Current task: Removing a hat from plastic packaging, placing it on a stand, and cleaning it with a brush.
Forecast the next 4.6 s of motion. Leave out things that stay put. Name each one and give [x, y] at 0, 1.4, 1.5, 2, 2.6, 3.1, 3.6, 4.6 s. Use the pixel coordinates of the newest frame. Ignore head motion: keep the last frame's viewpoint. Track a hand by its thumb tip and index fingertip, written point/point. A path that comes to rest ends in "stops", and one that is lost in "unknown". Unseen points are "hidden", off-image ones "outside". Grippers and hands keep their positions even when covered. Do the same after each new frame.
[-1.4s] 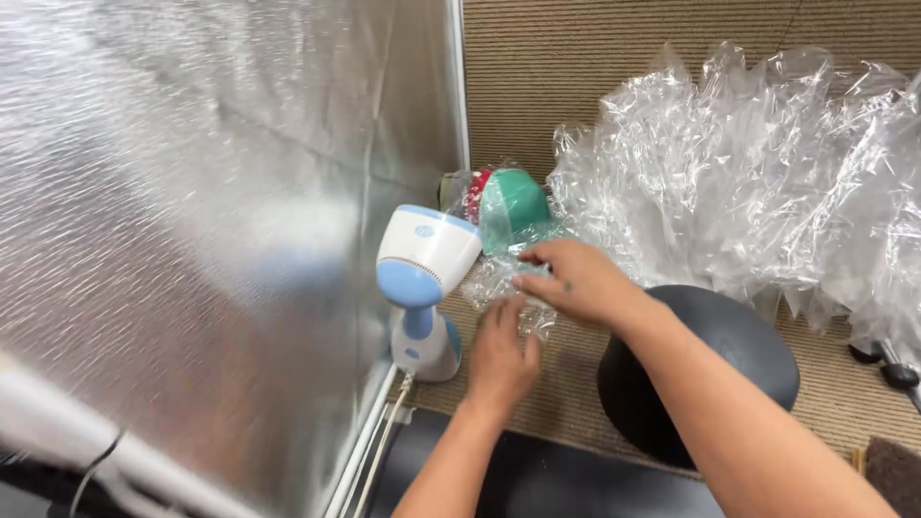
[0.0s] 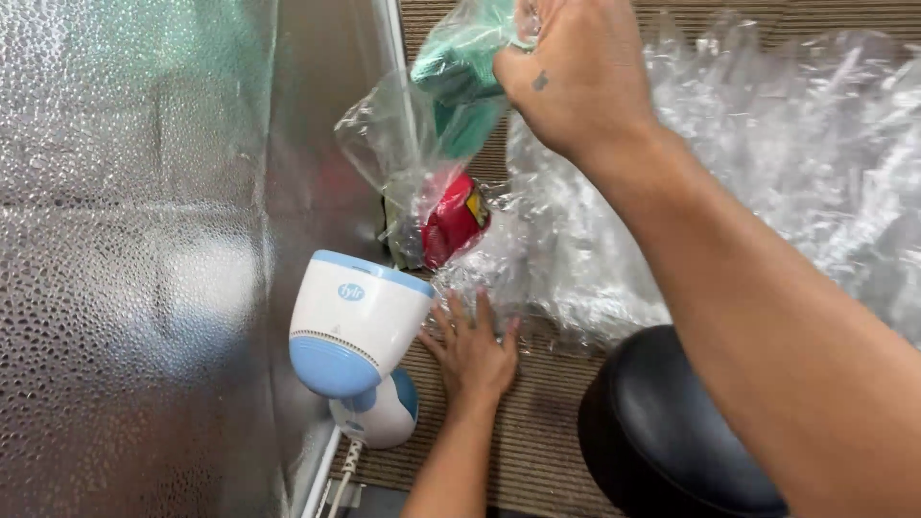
teal mesh baseball cap: [468, 75] outside outside outside outside outside outside outside
clear plastic bag with round logo sticker: [429, 108] outside outside outside outside outside outside outside
left hand: [517, 315]/[478, 286] outside outside outside outside outside outside outside
right hand: [522, 57]/[552, 40] outside outside outside outside outside outside outside

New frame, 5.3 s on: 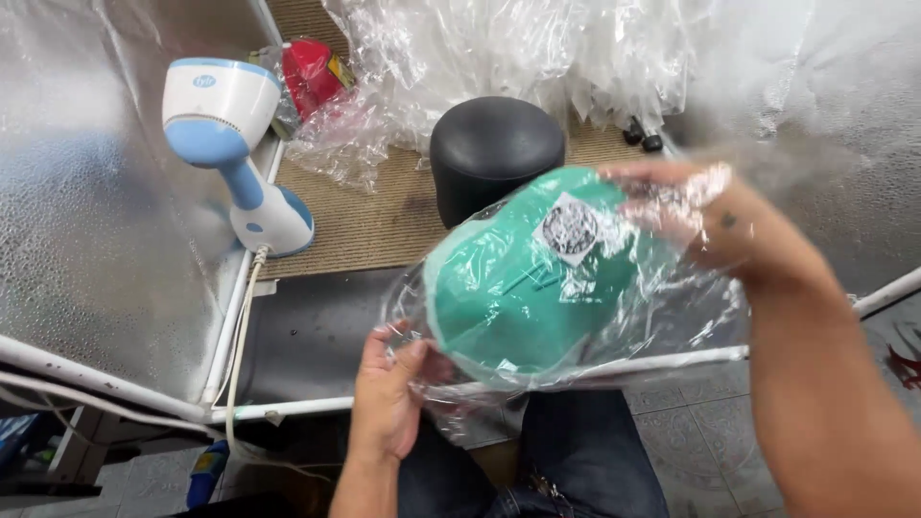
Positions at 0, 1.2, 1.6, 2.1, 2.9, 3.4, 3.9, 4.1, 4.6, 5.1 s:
teal mesh baseball cap: [535, 281] [600, 285] [591, 291] [596, 227] [556, 221] [750, 73] [630, 174] [610, 162] [533, 227] [529, 248]
clear plastic bag with round logo sticker: [554, 295] [614, 286] [599, 285] [588, 253] [516, 333] [401, 304] [432, 322] [401, 302] [401, 289] [401, 289]
left hand: [424, 345]/[408, 325] [514, 345]/[508, 340] [592, 326]/[514, 236] [529, 261]/[485, 216] [455, 294]/[448, 279] [329, 232]/[296, 253] [476, 269]/[475, 227] [429, 274]/[413, 257] [459, 234]/[461, 198] [459, 231]/[460, 206]
right hand: [635, 214]/[603, 173] [607, 218]/[582, 195] [570, 253]/[523, 190] [617, 170]/[630, 170] [623, 140]/[608, 99] [884, 74]/[844, 13] [682, 242]/[707, 202] [654, 257]/[651, 202] [548, 304]/[536, 275] [540, 243]/[515, 210]

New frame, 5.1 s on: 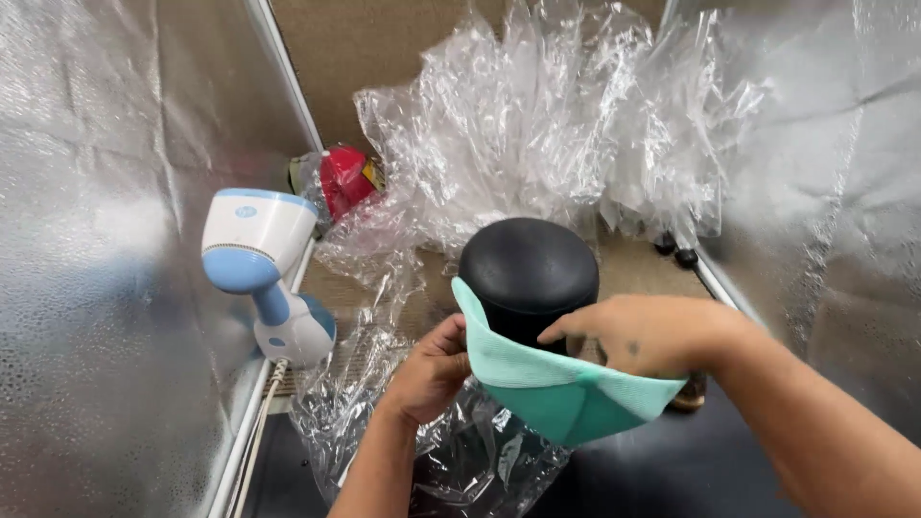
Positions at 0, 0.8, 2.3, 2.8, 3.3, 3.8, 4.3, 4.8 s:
teal mesh baseball cap: [561, 386] [526, 277] [528, 321] [528, 325] [532, 324] [533, 330] [530, 331] [534, 316]
left hand: [486, 357]/[487, 330] [479, 328]/[469, 316] [452, 314]/[462, 328] [449, 316]/[457, 327] [488, 252]/[477, 241] [487, 236]/[485, 224] [486, 234]/[492, 221] [486, 212]/[486, 225]
right hand: [576, 391]/[545, 342] [578, 161]/[574, 147] [566, 216]/[577, 240] [580, 263]/[571, 274] [557, 216]/[553, 228] [558, 217]/[561, 244] [548, 217]/[552, 230] [564, 216]/[566, 228]

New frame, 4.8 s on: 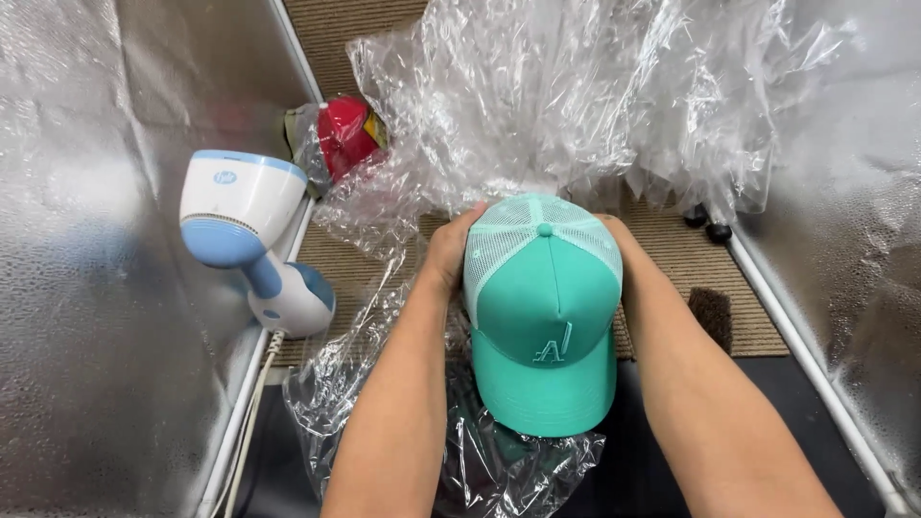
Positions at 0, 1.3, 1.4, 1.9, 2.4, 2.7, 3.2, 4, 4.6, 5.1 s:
teal mesh baseball cap: [544, 309] [527, 318] stops
clear plastic bag with round logo sticker: [446, 439] outside outside [567, 488] [669, 450] [602, 506] outside outside [594, 505] outside
left hand: [494, 204]/[494, 215] outside outside outside/[313, 482] outside outside/[425, 442] outside/[439, 454] outside/[437, 493] outside/[439, 484] [454, 399]/[455, 393]
right hand: [582, 203]/[583, 215] outside/[658, 454] outside/[682, 391] [669, 426]/[670, 435] [644, 472]/[652, 437] [654, 468]/[664, 441] outside outside/[688, 479] outside/[744, 499] outside

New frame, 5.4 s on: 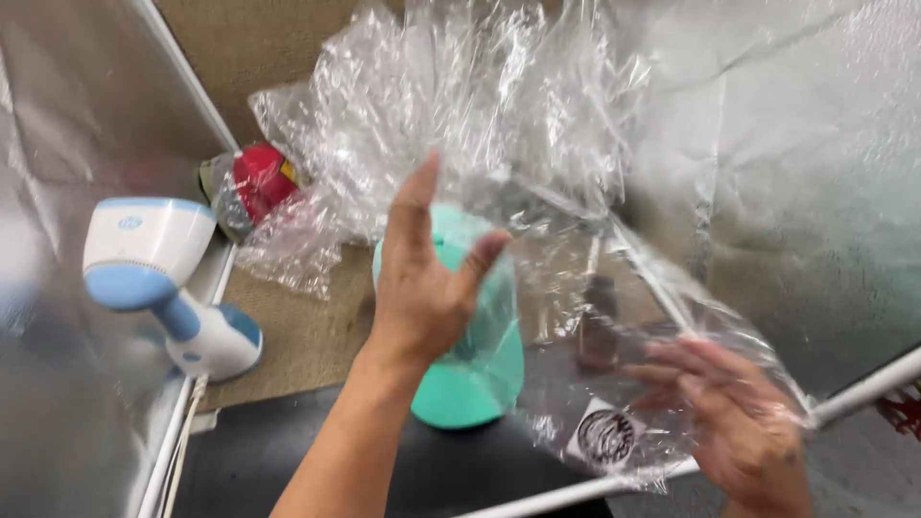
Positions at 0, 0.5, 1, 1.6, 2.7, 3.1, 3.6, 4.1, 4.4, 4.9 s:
teal mesh baseball cap: [460, 319] [460, 319] [460, 319] [460, 319] [460, 319] [460, 319] [459, 315] [459, 380] [463, 386] [462, 387]
clear plastic bag with round logo sticker: [619, 353] [643, 299] [764, 172] [600, 114] [594, 137] [587, 133] stops
wooden brush with dark bristles: [597, 322] [597, 322] [597, 322] [597, 322] [597, 322] [597, 322] [597, 322] [597, 322] [604, 309] [594, 303]
left hand: [504, 251]/[454, 177] [692, 288]/[710, 218] [627, 110]/[652, 87] [594, 131]/[603, 111] [451, 122]/[406, 97] [431, 110]/[361, 60] [406, 299]/[378, 285] [395, 401]/[368, 373] [399, 431]/[359, 400] [465, 449]/[375, 396]
right hand: [684, 397]/[670, 348] [755, 249]/[665, 219] [728, 185]/[753, 145] [639, 50]/[610, 51] [611, 79]/[620, 83] [584, 84]/[588, 99] [492, 242]/[496, 242] [505, 323]/[496, 309] [563, 332]/[608, 296] [580, 325]/[608, 293]

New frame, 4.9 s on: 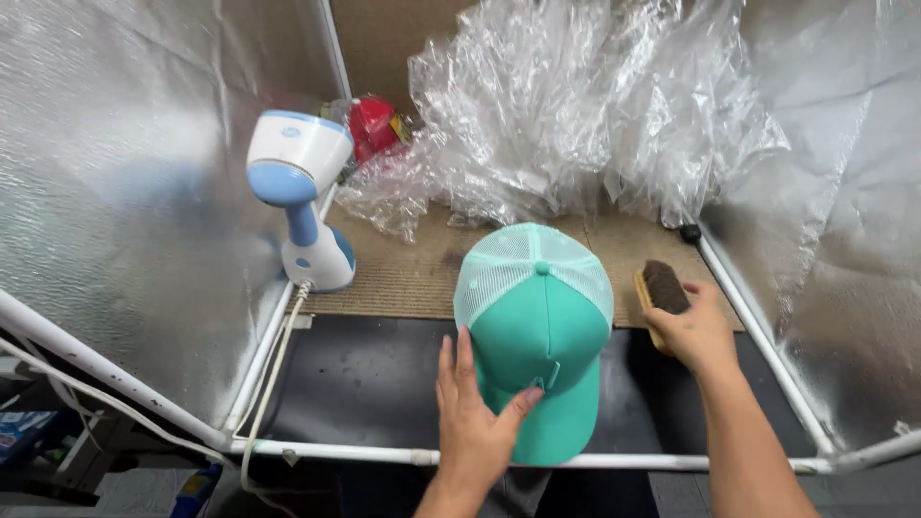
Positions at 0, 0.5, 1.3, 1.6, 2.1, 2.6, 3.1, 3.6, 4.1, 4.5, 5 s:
teal mesh baseball cap: [535, 340] [529, 337] [535, 336] [550, 338] [541, 341] [527, 338] [522, 338] [525, 340] [521, 349] [509, 343] [526, 341]
wooden brush with dark bristles: [662, 299] [624, 304] [563, 206] [560, 198] [574, 209] [607, 273] [566, 241] [582, 237] [525, 241] [534, 236] [615, 277]
left hand: [535, 391]/[458, 328] [528, 390]/[458, 334] [528, 388]/[460, 333] [541, 362]/[517, 311] [588, 347]/[568, 304] [539, 325]/[485, 273] [532, 311]/[503, 271] [525, 313]/[495, 270] stops
right hand: [653, 311]/[685, 287] [638, 358]/[623, 268] [558, 214]/[603, 156] [562, 189]/[556, 162] [576, 224]/[571, 205] [617, 249]/[611, 242] [572, 264]/[581, 248] [587, 237]/[580, 230] [547, 262]/[536, 240] [561, 268]/[558, 249] [614, 274]/[616, 263]

